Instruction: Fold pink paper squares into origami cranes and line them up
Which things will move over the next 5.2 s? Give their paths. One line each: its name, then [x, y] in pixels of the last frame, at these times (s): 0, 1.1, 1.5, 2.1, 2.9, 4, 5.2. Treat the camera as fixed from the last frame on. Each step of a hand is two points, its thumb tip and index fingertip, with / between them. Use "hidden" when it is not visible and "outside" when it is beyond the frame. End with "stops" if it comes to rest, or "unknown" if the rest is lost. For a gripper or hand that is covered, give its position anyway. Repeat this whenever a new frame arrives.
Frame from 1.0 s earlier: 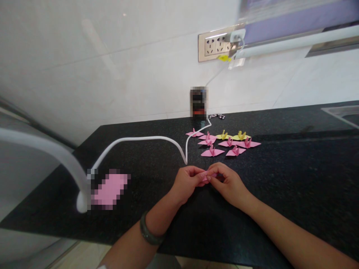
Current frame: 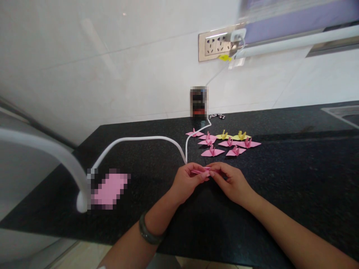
right hand: [214, 174]/[208, 172] [214, 175]/[208, 175] [211, 177]/[209, 180] [213, 171]/[210, 171] [212, 173]/[212, 174] [215, 174]/[212, 175] [212, 177]/[208, 176]

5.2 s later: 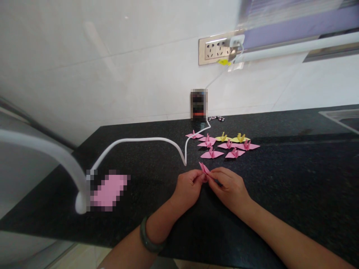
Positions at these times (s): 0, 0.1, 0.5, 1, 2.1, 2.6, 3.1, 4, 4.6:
partly folded pink paper crane: [205, 173] [205, 173] [206, 173] [210, 174] [208, 176] [208, 177] [208, 177] [208, 180] [208, 180]

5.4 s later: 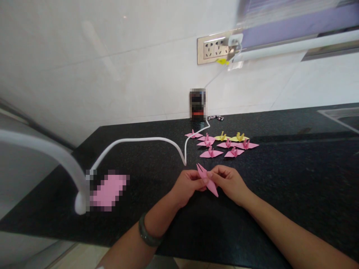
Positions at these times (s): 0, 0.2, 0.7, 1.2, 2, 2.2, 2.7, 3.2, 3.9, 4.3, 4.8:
partly folded pink paper crane: [208, 180] [204, 175] [201, 174] [197, 172] [202, 179] [204, 179] [207, 179] [207, 180] [206, 178] [206, 178] [201, 176]
left hand: [209, 180]/[211, 180] [205, 177]/[207, 177] [201, 170]/[203, 173] [196, 166]/[198, 170] [202, 171]/[204, 175] [203, 172]/[205, 177] [204, 171]/[210, 178] [207, 176]/[208, 179] [205, 174]/[206, 177] [208, 176]/[208, 177] [201, 168]/[205, 175]
right hand: [209, 174]/[210, 179] [206, 178]/[207, 186] [204, 181]/[208, 191] [208, 176]/[206, 181] [208, 184]/[199, 179] [208, 183]/[201, 182] [207, 175]/[210, 180] [208, 176]/[211, 181] [207, 177]/[211, 183] [207, 181]/[210, 184] [210, 175]/[207, 177]

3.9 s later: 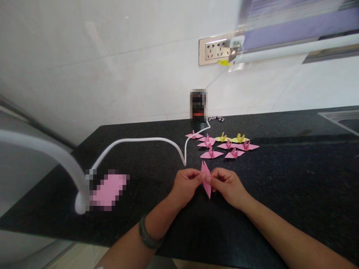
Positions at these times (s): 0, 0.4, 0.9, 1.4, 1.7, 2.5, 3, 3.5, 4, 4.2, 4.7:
partly folded pink paper crane: [206, 179] [206, 179] [201, 178] [205, 181] [211, 186] [204, 180] [205, 178] [205, 174] [204, 176] [203, 174] [203, 171]
left hand: [205, 175]/[206, 178] [208, 177]/[208, 178] [201, 169]/[205, 176] [207, 176]/[207, 176] [211, 182]/[210, 183] [204, 175]/[203, 175] [203, 176]/[203, 176] [207, 178]/[207, 176] [206, 174]/[207, 176] [205, 173]/[205, 176] [203, 171]/[206, 175]
right hand: [208, 178]/[211, 184] [207, 183]/[211, 185] [210, 177]/[208, 178] [210, 176]/[209, 176] [209, 177]/[212, 178] [212, 183]/[204, 176] [210, 184]/[204, 182] [208, 176]/[207, 174] [207, 177]/[207, 178] stops

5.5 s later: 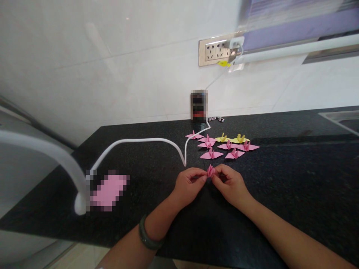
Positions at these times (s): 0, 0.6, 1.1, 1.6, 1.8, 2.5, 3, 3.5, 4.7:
left hand: [206, 178]/[208, 176] [203, 179]/[210, 174] [203, 181]/[211, 178] [205, 179]/[210, 179] [206, 178]/[205, 176] [209, 178]/[209, 178] [208, 179]/[211, 183] [210, 180]/[211, 183] [206, 173]/[209, 179]
right hand: [213, 176]/[213, 178] [213, 179]/[208, 178] [214, 177]/[207, 171] [212, 177]/[208, 176] [211, 177]/[209, 177] [209, 179]/[209, 180] [209, 181]/[209, 180] [209, 180]/[210, 177] [211, 178]/[207, 175]

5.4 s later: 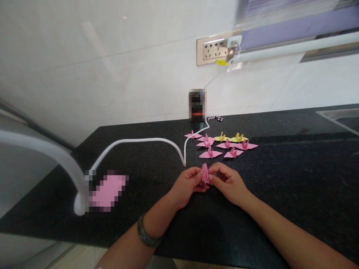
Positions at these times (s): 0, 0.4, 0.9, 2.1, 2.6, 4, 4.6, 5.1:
left hand: [205, 172]/[208, 176] [205, 172]/[207, 175] [208, 176]/[204, 177] [209, 177]/[208, 178] [206, 177]/[207, 176] [204, 173]/[206, 182] [209, 179]/[209, 175] [207, 178]/[209, 174]

